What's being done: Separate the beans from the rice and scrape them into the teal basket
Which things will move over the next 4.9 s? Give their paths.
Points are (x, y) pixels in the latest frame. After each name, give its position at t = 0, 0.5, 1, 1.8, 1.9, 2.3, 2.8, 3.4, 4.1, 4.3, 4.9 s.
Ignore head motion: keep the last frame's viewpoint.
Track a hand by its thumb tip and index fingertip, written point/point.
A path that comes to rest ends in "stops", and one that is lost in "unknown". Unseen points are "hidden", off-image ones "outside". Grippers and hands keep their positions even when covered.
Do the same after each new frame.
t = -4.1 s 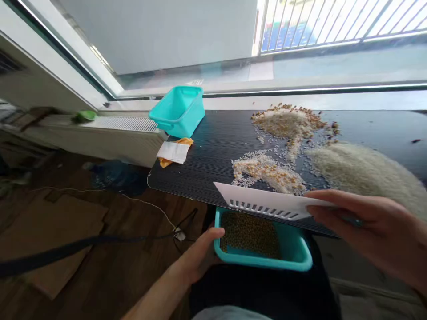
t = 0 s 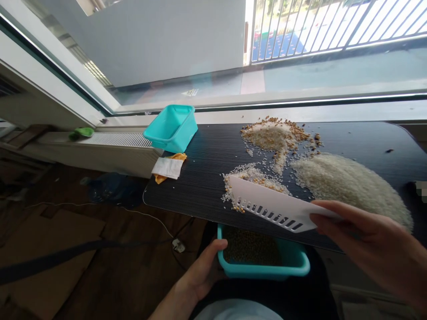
white slotted plastic scraper: (274, 204) (279, 210) (272, 204) (270, 213) (269, 217) (274, 223) (288, 210) (305, 196) (304, 213) (307, 221) (316, 228)
teal basket with beans: (261, 252) (261, 253) (259, 252) (257, 252) (257, 252) (258, 254) (281, 268) (285, 272) (291, 271) (293, 273) (292, 269)
left hand: (224, 239)/(236, 240) (224, 241)/(236, 240) (222, 242)/(233, 240) (220, 243)/(231, 239) (220, 243)/(231, 240) (221, 243)/(232, 241) (239, 250)/(248, 243) (241, 251)/(253, 245) (246, 249)/(263, 252) (249, 248)/(264, 253) (250, 249)/(262, 249)
right hand: (312, 215)/(304, 211) (319, 226)/(310, 217) (309, 221)/(300, 213) (308, 228)/(299, 222) (309, 231)/(299, 224) (321, 233)/(312, 223) unknown

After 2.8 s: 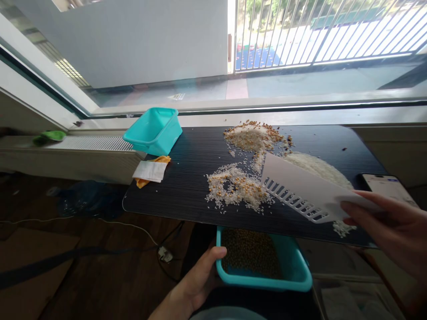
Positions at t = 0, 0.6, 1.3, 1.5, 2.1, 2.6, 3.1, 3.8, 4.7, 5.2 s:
white slotted plastic scraper: (264, 203) (277, 189) (276, 204) (279, 211) (286, 216) (292, 220) (286, 243) (308, 215) (273, 216) (281, 227)
teal basket with beans: (262, 260) (265, 263) (269, 261) (271, 262) (271, 259) (272, 257) (269, 259) (268, 260) (265, 260) (263, 258)
left hand: (223, 247)/(232, 240) (224, 247)/(236, 241) (228, 244)/(245, 247) (231, 243)/(246, 247) (232, 245)/(245, 244) (238, 244)/(247, 241) (233, 245)/(245, 245) (235, 247)/(244, 243) (230, 248)/(240, 243) (228, 246)/(238, 243)

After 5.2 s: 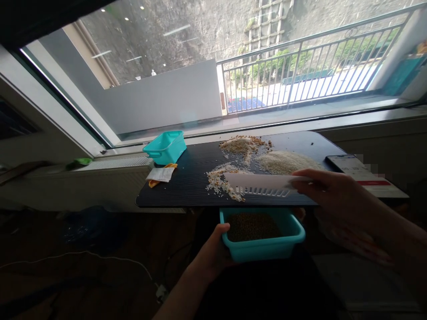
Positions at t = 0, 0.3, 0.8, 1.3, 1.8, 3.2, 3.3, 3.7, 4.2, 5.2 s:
white slotted plastic scraper: (262, 184) (268, 189) (266, 195) (264, 185) (257, 186) (258, 176) (251, 176) (250, 178) (250, 180) (255, 180)
teal basket with beans: (261, 233) (261, 233) (262, 233) (261, 233) (259, 233) (256, 231) (255, 231) stops
left hand: (228, 223)/(238, 227) (228, 223)/(239, 227) (228, 223)/(239, 228) (228, 223)/(239, 228) (226, 223)/(237, 227) (223, 222)/(235, 226) (222, 222)/(234, 225) stops
right hand: (292, 182)/(288, 181) (302, 187)/(296, 185) (299, 192)/(295, 190) (291, 185)/(287, 184) (282, 184)/(280, 183) (281, 175)/(279, 176) (275, 175)/(272, 175) (275, 176)/(272, 177) (274, 179)/(271, 180) (277, 178)/(275, 179)

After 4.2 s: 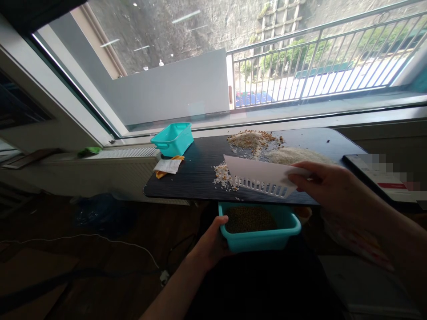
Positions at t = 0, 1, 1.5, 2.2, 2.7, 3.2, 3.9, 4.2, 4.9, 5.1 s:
white slotted plastic scraper: (262, 176) (267, 176) (269, 185) (283, 171) (288, 166) (306, 169) (305, 174) (313, 176) (300, 173) (296, 173)
teal basket with beans: (259, 227) (259, 227) (259, 227) (259, 227) (267, 230) (285, 237) (289, 238) (287, 237) stops
left hand: (226, 216)/(237, 220) (226, 216)/(238, 220) (226, 216)/(237, 220) (226, 217)/(237, 221) (233, 217)/(243, 224) (248, 221)/(258, 227) (251, 222)/(259, 228) (248, 222)/(257, 227) stops
right hand: (289, 176)/(285, 177) (292, 174)/(289, 175) (295, 182)/(292, 184) (312, 173)/(310, 173) (317, 166)/(313, 168) (338, 166)/(335, 169) (335, 174)/(331, 172) (344, 175)/(341, 173) (327, 170)/(323, 169) (326, 169)/(321, 168)

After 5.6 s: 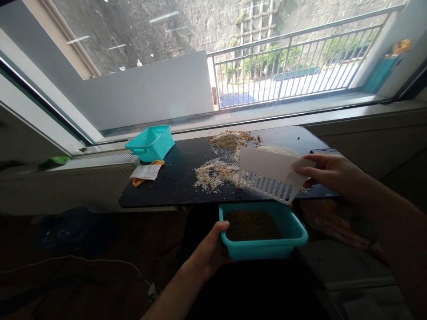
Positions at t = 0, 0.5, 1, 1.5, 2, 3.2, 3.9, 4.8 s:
white slotted plastic scraper: (271, 174) (280, 176) (269, 175) (263, 177) (250, 189) (271, 163) (260, 176) (268, 163)
teal basket with beans: (262, 230) (260, 230) (262, 231) (259, 230) (252, 230) stops
right hand: (294, 169)/(292, 168) (305, 172)/(305, 171) (293, 169)/(290, 169) (284, 173)/(284, 173) (275, 184)/(275, 187) (295, 160)/(292, 160) (283, 172)/(282, 172) (291, 162)/(289, 163)

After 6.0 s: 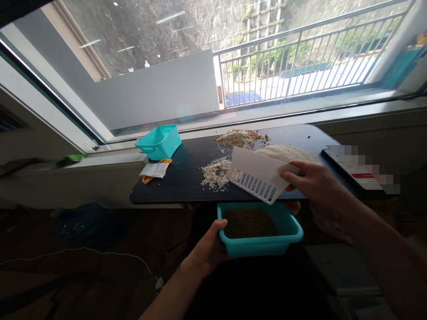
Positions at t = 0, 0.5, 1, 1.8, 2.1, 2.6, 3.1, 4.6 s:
white slotted plastic scraper: (259, 174) (273, 162) (267, 163) (265, 164) (262, 166) (257, 177) (242, 186) (253, 169)
teal basket with beans: (259, 228) (260, 228) (260, 228) (261, 228) (260, 228) (258, 227) (242, 225) (254, 227)
left hand: (225, 219)/(235, 223) (226, 218)/(237, 222) (226, 218)/(237, 223) (226, 218)/(238, 223) (226, 217)/(237, 222) (225, 218)/(236, 221) (210, 217)/(223, 220) (220, 217)/(232, 222)
right hand: (279, 172)/(276, 172) (297, 161)/(294, 158) (292, 162)/(290, 163) (289, 162)/(288, 164) (286, 163)/(285, 165) (283, 171)/(282, 173) (265, 181)/(262, 179) (276, 165)/(275, 166)

